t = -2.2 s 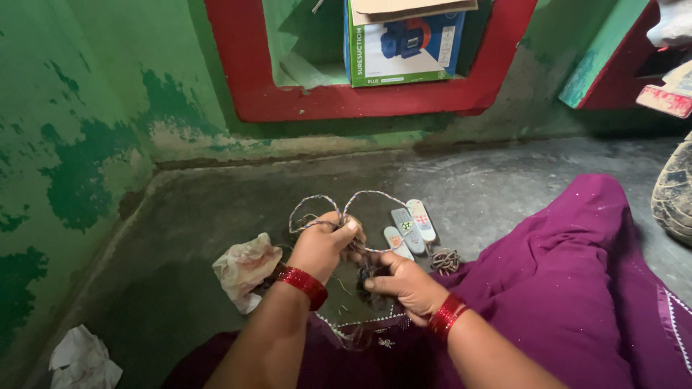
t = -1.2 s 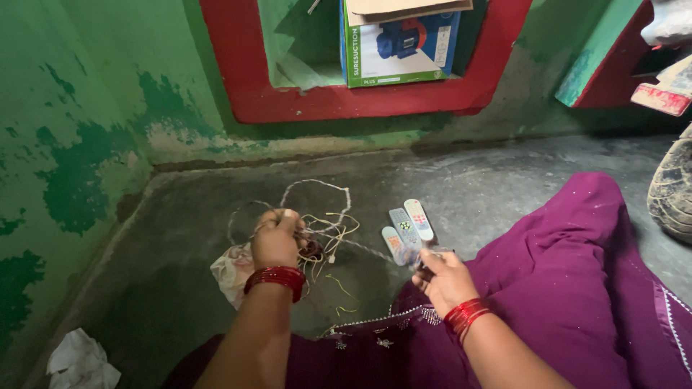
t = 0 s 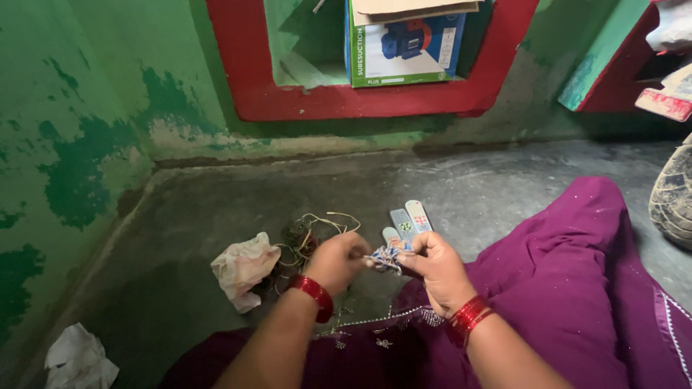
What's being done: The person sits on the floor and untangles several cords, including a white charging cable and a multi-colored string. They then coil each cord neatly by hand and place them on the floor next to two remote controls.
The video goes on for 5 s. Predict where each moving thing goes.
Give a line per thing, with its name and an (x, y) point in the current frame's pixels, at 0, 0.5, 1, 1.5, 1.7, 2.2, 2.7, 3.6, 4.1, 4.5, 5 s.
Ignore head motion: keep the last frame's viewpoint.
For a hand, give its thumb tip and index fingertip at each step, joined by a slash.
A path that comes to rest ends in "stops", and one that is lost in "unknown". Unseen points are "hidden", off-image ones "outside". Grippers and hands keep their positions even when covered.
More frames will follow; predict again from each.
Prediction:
multi-colored twisted cord: (389, 257) (429, 247) (386, 260) (406, 260) (447, 257) (391, 266) (409, 268) (434, 270) (408, 272) (496, 260) (419, 257)
left hand: (371, 266)/(367, 253) (250, 243)/(253, 242) (327, 251)/(323, 240) (337, 259)/(336, 270) (277, 254)/(278, 261) (373, 263)/(372, 253) (368, 277)/(365, 267) (248, 256)/(240, 250) (367, 257)/(372, 263) (238, 279)/(225, 273) (375, 288)/(376, 247)
right hand: (403, 257)/(412, 250) (449, 239)/(448, 240) (409, 245)/(409, 248) (427, 247)/(429, 248) (467, 245)/(465, 246) (406, 248)/(408, 249) (397, 272)/(396, 252) (442, 256)/(433, 257) (422, 253)/(411, 254) (502, 253)/(496, 257) (423, 251)/(415, 254)

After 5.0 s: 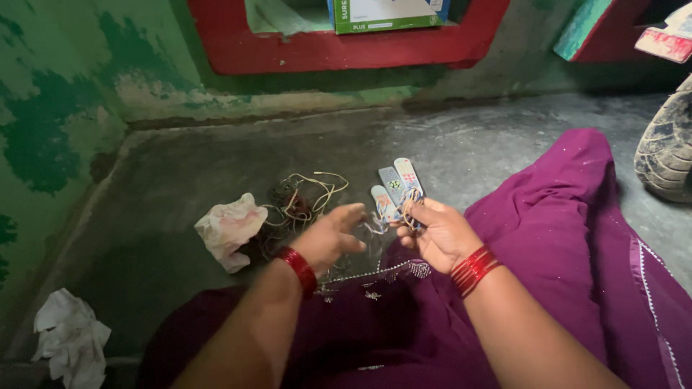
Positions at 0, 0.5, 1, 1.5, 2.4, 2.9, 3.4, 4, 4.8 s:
multi-colored twisted cord: (408, 212) (405, 211) (450, 198) (429, 208) (448, 198) (479, 206) (403, 217) (437, 216) (394, 227)
left hand: (362, 244)/(363, 202) (390, 254)/(387, 219) (290, 203)/(289, 193) (280, 218)/(284, 213) (355, 268)/(364, 260) (345, 241)/(357, 232) (336, 217)/(330, 206) (241, 180)/(242, 179) (350, 227)/(357, 221)
right hand: (412, 206)/(404, 209) (423, 196)/(416, 191) (452, 194)/(447, 192) (425, 206)/(420, 202) (453, 188)/(446, 187) (484, 197)/(480, 195) (408, 213)/(398, 209) (440, 219)/(434, 222) (406, 216)/(398, 222)

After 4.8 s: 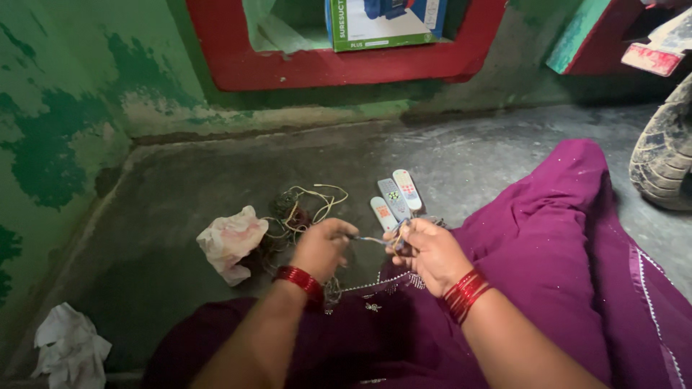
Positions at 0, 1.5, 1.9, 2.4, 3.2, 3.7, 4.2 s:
multi-colored twisted cord: (391, 239) (374, 231) (364, 237) (374, 236) (364, 246) (367, 234) (403, 243)
left hand: (348, 239)/(356, 233) (303, 237)/(308, 235) (301, 241)/(306, 228) (354, 232)/(351, 232) (356, 232)/(350, 231) (359, 247)/(360, 245) (393, 277)/(395, 270)
right hand: (403, 228)/(395, 233) (469, 206)/(458, 214) (440, 207)/(432, 223) (429, 207)/(415, 227) (372, 248)/(366, 259) (389, 223)/(380, 230) (411, 216)/(401, 210)

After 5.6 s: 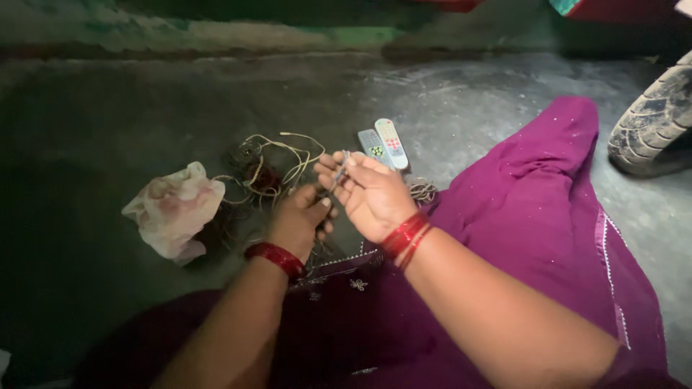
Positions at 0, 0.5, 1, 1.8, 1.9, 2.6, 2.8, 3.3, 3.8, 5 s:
multi-colored twisted cord: (337, 178) (324, 195) (326, 210) (366, 174) (357, 192) (335, 208) (336, 208) (355, 167) (348, 224) (363, 162)
left hand: (330, 201)/(339, 191) (327, 209)/(324, 203) (319, 191)/(312, 185) (341, 225)/(353, 221) (340, 226)/(350, 220) (324, 184)/(318, 185) (311, 178)/(317, 185) (338, 222)/(346, 208) (334, 194)/(324, 193) (320, 214)/(326, 209)
right hand: (351, 160)/(339, 156) (324, 177)/(323, 167) (330, 199)/(318, 209) (375, 151)/(362, 152) (358, 169)/(348, 171) (338, 186)/(322, 195) (339, 177)/(328, 193) (367, 153)/(350, 148) (345, 174)/(337, 211) (362, 163)/(354, 151)

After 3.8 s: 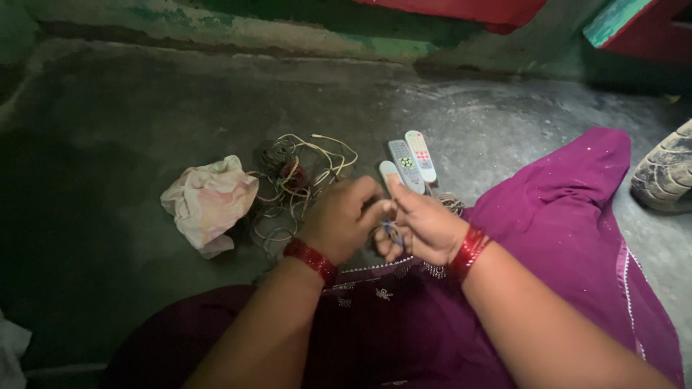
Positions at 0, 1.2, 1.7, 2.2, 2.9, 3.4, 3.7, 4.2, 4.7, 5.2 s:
multi-colored twisted cord: (393, 233) (408, 174) (390, 225) (448, 210) (382, 210) (384, 191) (380, 222) (379, 220) (397, 197) (414, 188)
left hand: (383, 203)/(372, 200) (357, 220)/(364, 217) (363, 221)/(364, 209) (306, 160)/(303, 160) (363, 200)/(370, 209) (360, 230)/(363, 225) (366, 226)/(380, 218) (369, 199)/(371, 189) (366, 196)/(370, 198) (384, 222)/(392, 229)
right hand: (392, 183)/(380, 220) (410, 174)/(400, 162) (393, 214)/(395, 225) (454, 187)/(456, 194) (397, 179)/(386, 193) (420, 168)/(382, 170) (388, 195)/(382, 212) (393, 185)/(385, 215) (456, 152)/(390, 180) (434, 173)/(414, 172)

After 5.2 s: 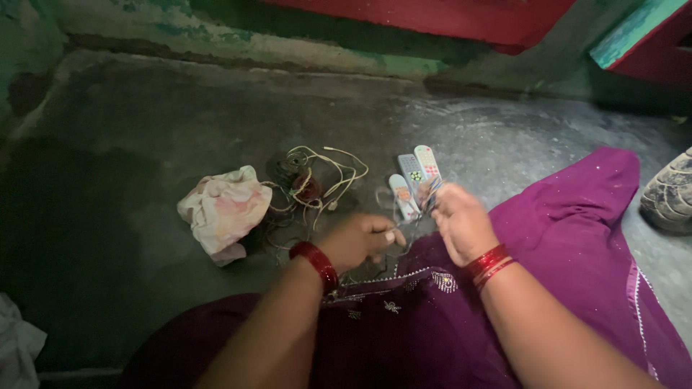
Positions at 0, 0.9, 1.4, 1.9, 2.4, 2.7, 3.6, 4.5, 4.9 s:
multi-colored twisted cord: (424, 202) (430, 231) (411, 226) (408, 208) (405, 218) (404, 247) (419, 276) (430, 240) (444, 243)
left hand: (394, 235)/(401, 242) (301, 185)/(291, 167) (391, 238)/(392, 227) (369, 221)/(371, 219) (388, 239)/(402, 237) (393, 243)/(398, 236) (313, 184)/(320, 180) (380, 218)/(372, 223) (311, 168)/(310, 185)
right hand: (444, 188)/(424, 186) (444, 223)/(428, 220) (423, 204)/(414, 212) (425, 190)/(413, 191) (413, 197)/(399, 208) (404, 209)/(402, 234) (407, 265)/(414, 277) (422, 214)/(423, 225) (437, 222)/(448, 242)

